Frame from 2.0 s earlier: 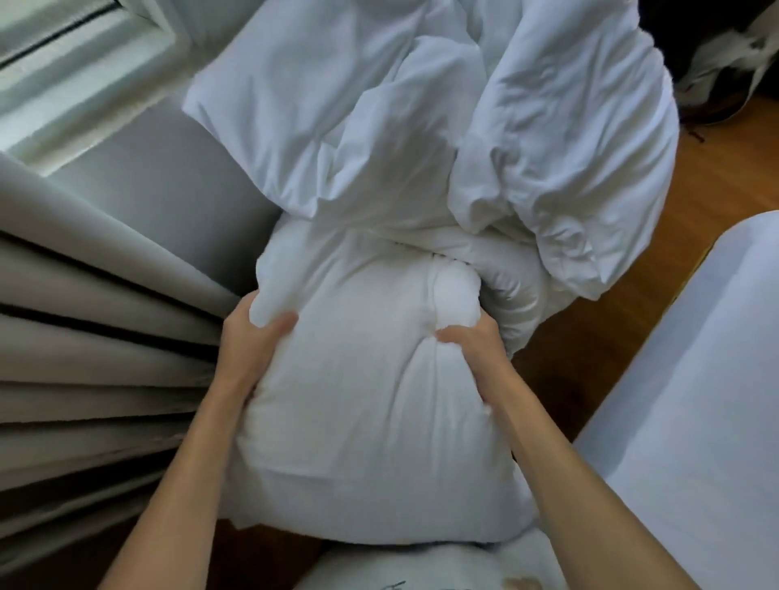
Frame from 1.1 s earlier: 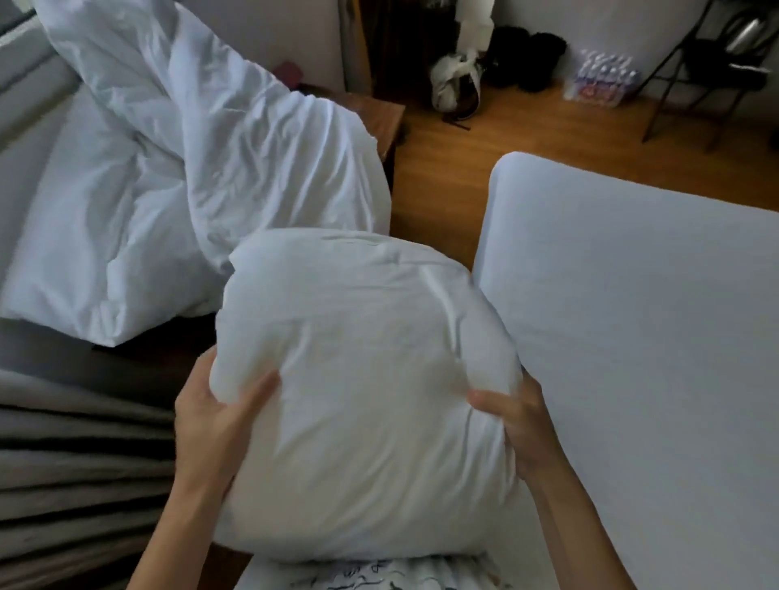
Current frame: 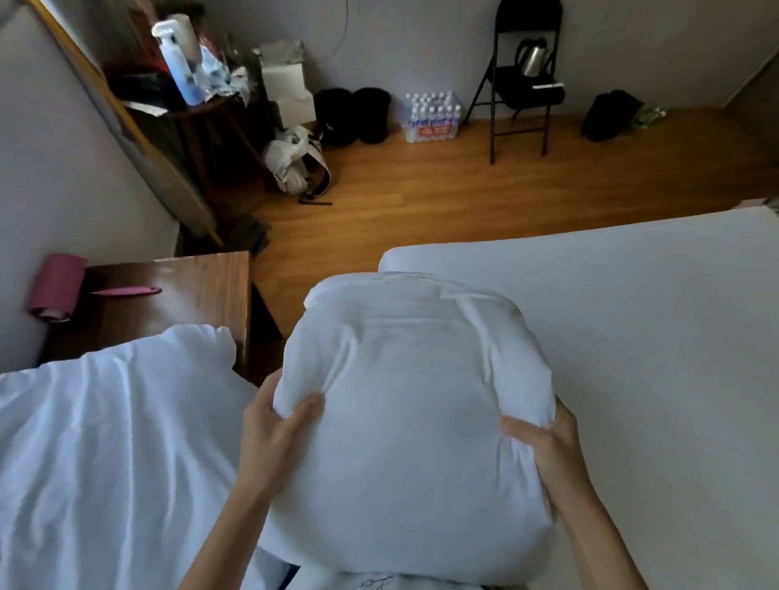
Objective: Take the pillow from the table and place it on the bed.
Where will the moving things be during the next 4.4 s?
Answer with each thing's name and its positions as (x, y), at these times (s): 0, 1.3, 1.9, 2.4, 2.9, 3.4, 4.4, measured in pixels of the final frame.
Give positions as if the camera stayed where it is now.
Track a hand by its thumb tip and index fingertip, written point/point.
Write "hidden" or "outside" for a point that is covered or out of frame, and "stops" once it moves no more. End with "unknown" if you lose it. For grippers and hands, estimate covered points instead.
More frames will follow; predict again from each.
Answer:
white pillow: (411, 414) (378, 60) (472, 19) (586, 12) (708, 24) outside outside
left hand: (321, 402)/(310, 370) (342, 45)/(342, 38) outside outside (706, 6)/(704, 10) outside outside
right hand: (497, 424)/(507, 392) (410, 67)/(426, 76) (497, 26)/(510, 36) (603, 23)/(615, 25) (732, 31)/(741, 40) outside outside

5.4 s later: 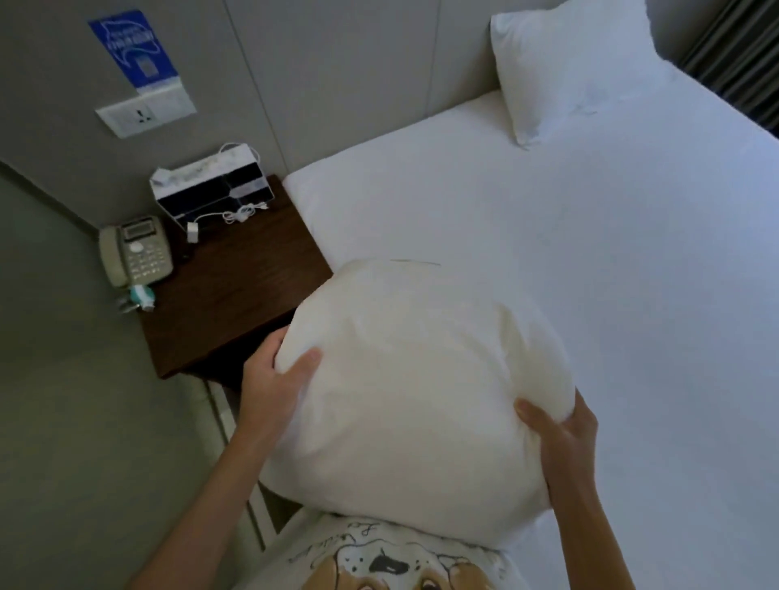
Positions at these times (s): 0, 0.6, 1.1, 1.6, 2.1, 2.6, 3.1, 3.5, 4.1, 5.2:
white pillow: (424, 387) (464, 225) (444, 219) (437, 241) (443, 226) (430, 133) (413, 142) (411, 146) (412, 153) (396, 157)
left hand: (317, 348)/(309, 330) (414, 130)/(409, 123) (435, 128)/(432, 127) (418, 181)/(405, 167) (433, 157)/(435, 151) (433, 63)/(428, 56) (381, 82)/(376, 79) (365, 79)/(356, 87) (345, 90)/(336, 95) unknown
right hand: (518, 409)/(532, 375) (543, 129)/(568, 109) (393, 154)/(402, 153) (460, 205)/(489, 230) (475, 197)/(490, 204) (454, 135)/(472, 144) (419, 164)/(437, 176) (403, 208)/(399, 214) (388, 224)/(380, 229) (366, 235)/(363, 237)

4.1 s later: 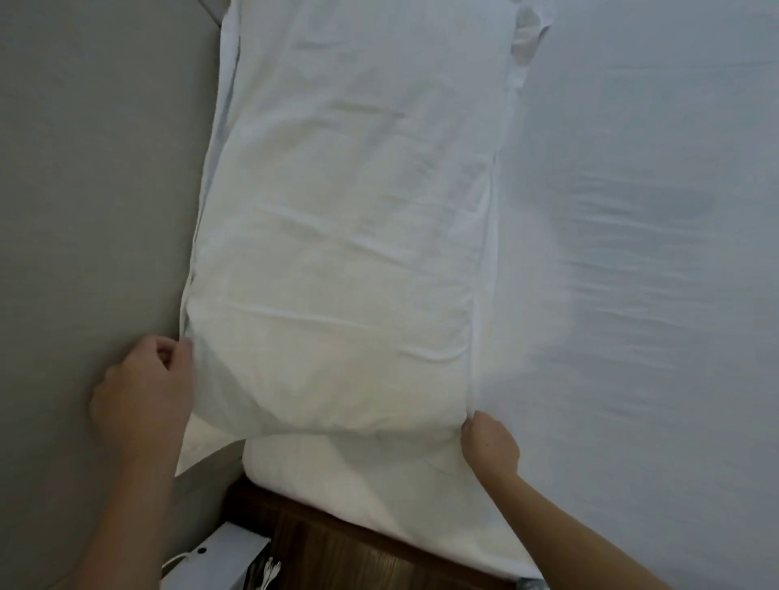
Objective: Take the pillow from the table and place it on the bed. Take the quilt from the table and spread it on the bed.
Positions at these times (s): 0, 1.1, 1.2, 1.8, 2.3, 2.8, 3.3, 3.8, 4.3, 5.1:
white pillow: (353, 219) (335, 243) (336, 234) (327, 232) (305, 224) (331, 213) (331, 213) (331, 213) (331, 213) hidden
right hand: (473, 415)/(468, 431) (460, 466)/(462, 478) (470, 448)/(474, 455) (418, 226)/(448, 191) (451, 407)/(461, 400) (566, 513)/(563, 522) outside unknown

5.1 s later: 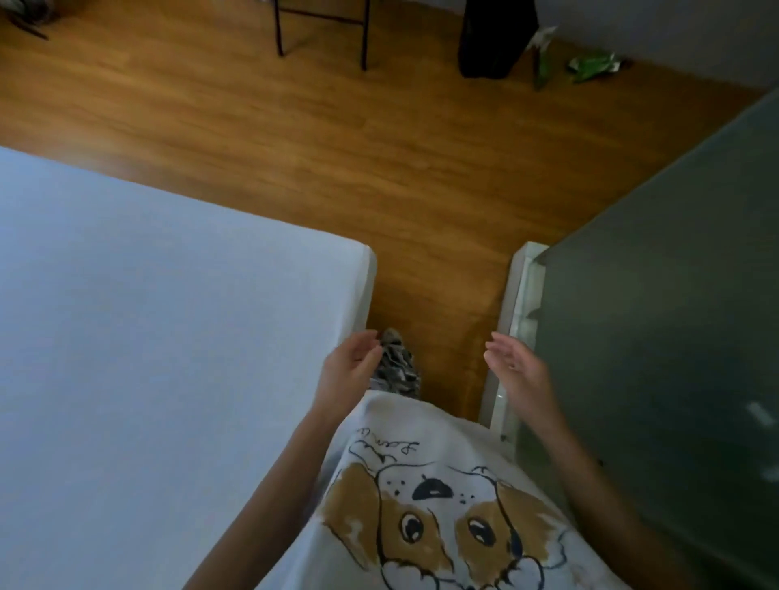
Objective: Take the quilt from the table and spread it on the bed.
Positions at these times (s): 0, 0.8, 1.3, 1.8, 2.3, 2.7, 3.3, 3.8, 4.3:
left hand: (377, 346)/(378, 332) (354, 29)/(350, 27) outside/(195, 4) outside outside outside outside outside outside
right hand: (484, 349)/(486, 332) outside outside outside outside outside outside outside outside

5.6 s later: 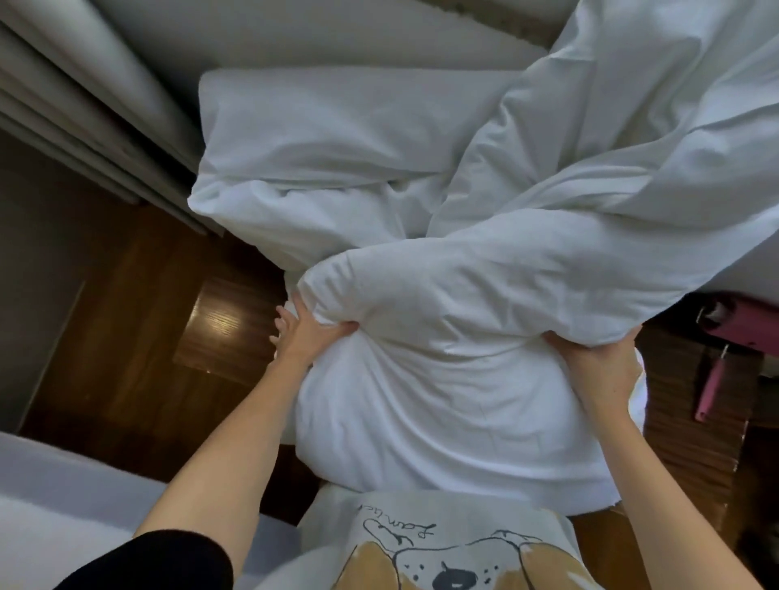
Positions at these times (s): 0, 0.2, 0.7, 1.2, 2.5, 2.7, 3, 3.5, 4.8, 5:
white quilt: (469, 274) (456, 270) (434, 291) (392, 476) outside outside outside outside outside outside
left hand: (363, 322)/(291, 287) (358, 316)/(292, 291) (313, 348)/(319, 353) outside outside outside outside outside outside outside
right hand: (544, 323)/(616, 305) (522, 310)/(581, 302) (522, 351)/(550, 341) (520, 445)/(538, 429) outside outside outside outside outside outside

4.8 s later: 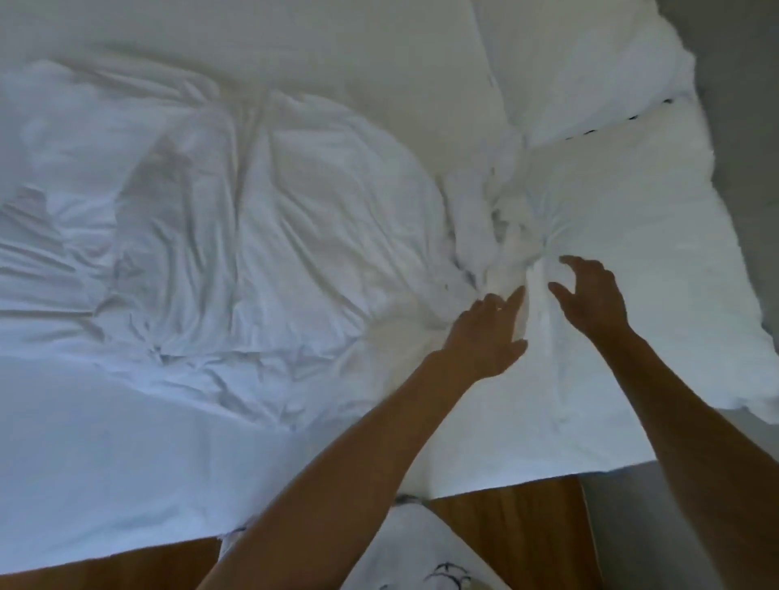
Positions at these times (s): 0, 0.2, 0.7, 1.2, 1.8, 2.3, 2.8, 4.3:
white quilt: (280, 243) (300, 255) stops
left hand: (521, 339)/(512, 287) (493, 340)/(490, 308) (268, 353)/(263, 334) (197, 389)/(190, 366) outside/(28, 578) (54, 540)/(54, 513) outside outside
right hand: (546, 286)/(562, 265) (548, 277)/(559, 255) (382, 357)/(394, 328) (298, 389)/(307, 354) (198, 510)/(208, 485) (217, 504)/(232, 475) (58, 441)/(79, 391) outside/(15, 492)

